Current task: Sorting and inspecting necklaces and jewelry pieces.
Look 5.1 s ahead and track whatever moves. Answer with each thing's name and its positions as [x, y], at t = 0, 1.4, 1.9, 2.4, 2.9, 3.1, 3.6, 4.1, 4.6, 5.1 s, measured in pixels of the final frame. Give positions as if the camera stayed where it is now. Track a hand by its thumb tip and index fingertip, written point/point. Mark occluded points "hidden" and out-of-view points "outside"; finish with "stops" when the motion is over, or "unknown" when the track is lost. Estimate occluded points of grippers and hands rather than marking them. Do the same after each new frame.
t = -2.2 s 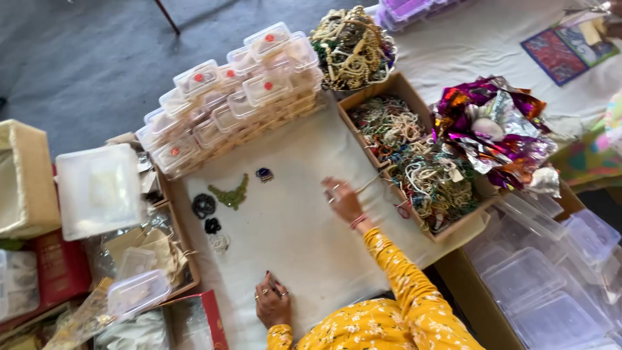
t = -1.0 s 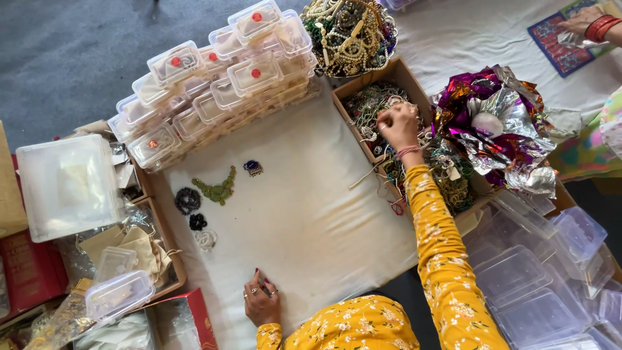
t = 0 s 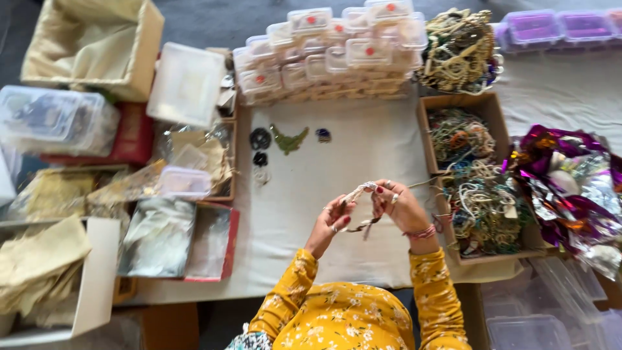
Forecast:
red and white beaded necklace: [363, 204] [333, 213] [330, 210] [327, 211] [325, 217] [327, 221] [325, 224] [330, 212] [327, 193] [323, 194]
left hand: [348, 218]/[343, 200] [303, 214]/[305, 206] [314, 224]/[313, 216] [316, 223]/[314, 220] [321, 219]/[323, 218] [320, 220]/[322, 219] [321, 219]/[325, 221] [325, 208]/[326, 207] [309, 209]/[308, 204] [305, 203]/[301, 188]
right hand: [379, 189]/[369, 190] [361, 208]/[356, 199] [334, 219]/[330, 210] [325, 224]/[327, 219] [334, 219]/[330, 219] [335, 217]/[332, 219] [333, 224]/[330, 216] [335, 207]/[333, 201] [359, 174]/[356, 169] [352, 185]/[346, 174]

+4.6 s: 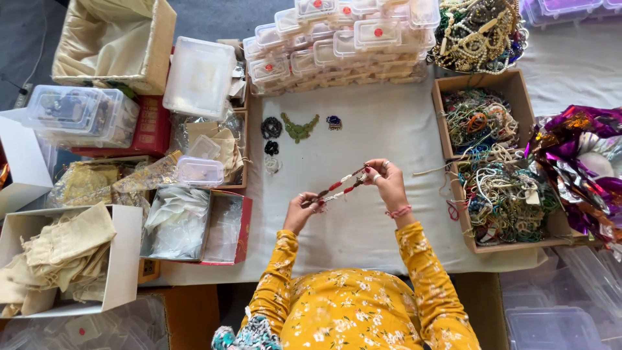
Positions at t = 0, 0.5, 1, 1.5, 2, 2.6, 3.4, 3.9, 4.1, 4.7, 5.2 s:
red and white beaded necklace: [337, 188] [334, 188] [333, 189] [330, 191] [330, 196] [331, 194] [333, 200] [335, 199] [335, 197] [340, 183] [359, 130]
left hand: [320, 204]/[319, 198] [316, 198]/[312, 183] [320, 200]/[314, 192] [318, 207]/[310, 192] [320, 209]/[313, 196] [324, 210]/[316, 197] [332, 208]/[326, 196] [338, 211]/[325, 198] [335, 210]/[323, 196] [323, 216]/[318, 201] [324, 219]/[320, 204]
right hand: [369, 168]/[366, 163] [363, 180]/[357, 169] [349, 184]/[348, 179] [355, 190]/[346, 186] [341, 198]/[348, 193] [339, 193]/[346, 187] [335, 206]/[340, 191] [339, 205]/[334, 185] [337, 204]/[338, 185] [350, 194]/[334, 184] [358, 137]/[353, 126]

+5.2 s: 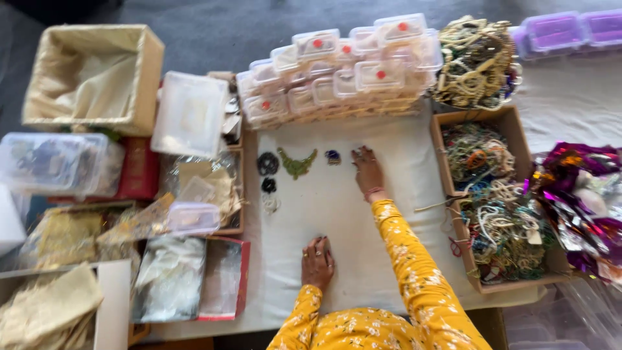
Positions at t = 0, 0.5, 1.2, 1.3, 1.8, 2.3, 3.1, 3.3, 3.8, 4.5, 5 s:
black beaded necklace: hidden hidden hidden hidden hidden hidden hidden hidden hidden [502, 145] [537, 143]
orange bead strand: [477, 157] [477, 157] [485, 155] [489, 156] [522, 132] [513, 122] [513, 122] [513, 122] [513, 122] hidden hidden
right hand: [358, 163]/[352, 151] [370, 187]/[389, 169] [473, 172]/[485, 148] [482, 165]/[488, 150] [527, 140]/[531, 130] [464, 176]/[466, 151] [528, 152]/[536, 139] [513, 150]/[521, 135] [457, 165]/[463, 158] [526, 143]/[524, 142] [598, 124]/[584, 125]

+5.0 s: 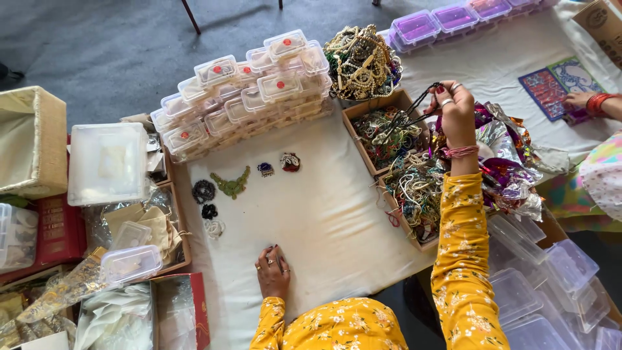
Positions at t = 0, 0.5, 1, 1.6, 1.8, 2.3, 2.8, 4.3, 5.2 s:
black beaded necklace: [408, 113] [386, 150] [302, 229] [277, 253] [283, 250] [295, 248] [287, 251] [290, 255] [296, 247]
left hand: [281, 260]/[275, 247] [302, 243]/[294, 231] [282, 247]/[293, 237] [284, 256]/[290, 241] [287, 255]/[291, 244] [293, 256]/[291, 246] [286, 257]/[280, 243] [279, 257]/[273, 251] [268, 250]/[264, 248]
right hand: [441, 87]/[433, 90] [407, 138]/[396, 139] [321, 204]/[315, 206] [287, 254]/[285, 241] [292, 248]/[289, 243] [298, 241]/[294, 238] [300, 248]/[290, 240] [304, 258]/[304, 253] [330, 219]/[325, 227]

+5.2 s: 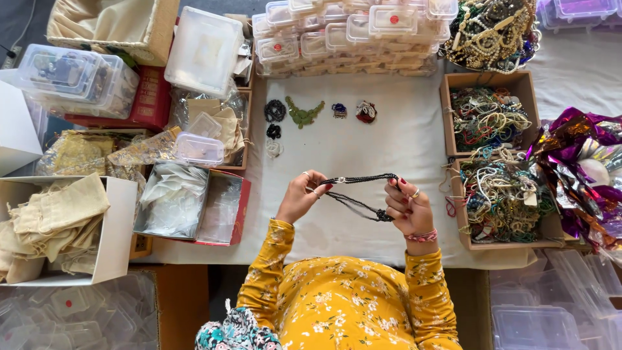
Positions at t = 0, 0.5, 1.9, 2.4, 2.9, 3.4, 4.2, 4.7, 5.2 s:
black beaded necklace: [358, 194] [352, 196] [347, 201] [353, 194] [354, 189] [352, 193] [331, 189] [328, 192] [324, 187]
left hand: [329, 187]/[326, 184] [317, 174]/[318, 177] [341, 203]/[347, 202] [333, 209]/[327, 209] [315, 197]/[316, 195] [310, 197]/[315, 191] [293, 183]/[307, 168] [288, 190]/[305, 175] [280, 181]/[291, 169]
right hand: [403, 181]/[396, 186] [397, 188]/[392, 195] [356, 210]/[348, 196] [392, 187]/[388, 178] [399, 175]/[396, 168] [395, 177]/[395, 169] [371, 194]/[369, 178] [365, 203]/[356, 184] [373, 190]/[369, 186]

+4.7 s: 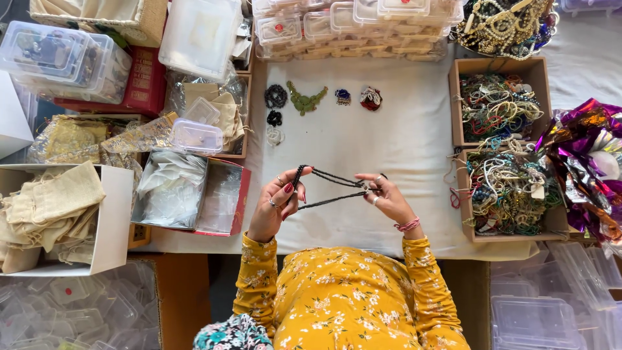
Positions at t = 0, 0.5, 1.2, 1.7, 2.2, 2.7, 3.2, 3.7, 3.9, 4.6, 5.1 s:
black beaded necklace: [328, 187] [325, 182] [336, 187] [343, 196] [350, 205] [368, 184] [346, 195] [345, 197] [342, 198] [347, 180] [342, 178]
left hand: [288, 186]/[305, 170] [279, 176]/[291, 163] [314, 189]/[312, 186] [342, 205]/[341, 179] [341, 198]/[349, 195] [335, 200]/[343, 194] [310, 208]/[314, 199] [311, 207]/[306, 197] [348, 211]/[334, 177] [329, 198]/[324, 204] [305, 194]/[291, 180]
right hand: [366, 198]/[357, 178] [375, 185]/[370, 180] [359, 185]/[356, 171] [352, 192]/[341, 183] [364, 200]/[351, 191] [408, 155]/[406, 143] [383, 172]/[381, 163] [384, 182]/[383, 175] [376, 186]/[373, 177] [373, 164]/[371, 158] [382, 163]/[382, 154]

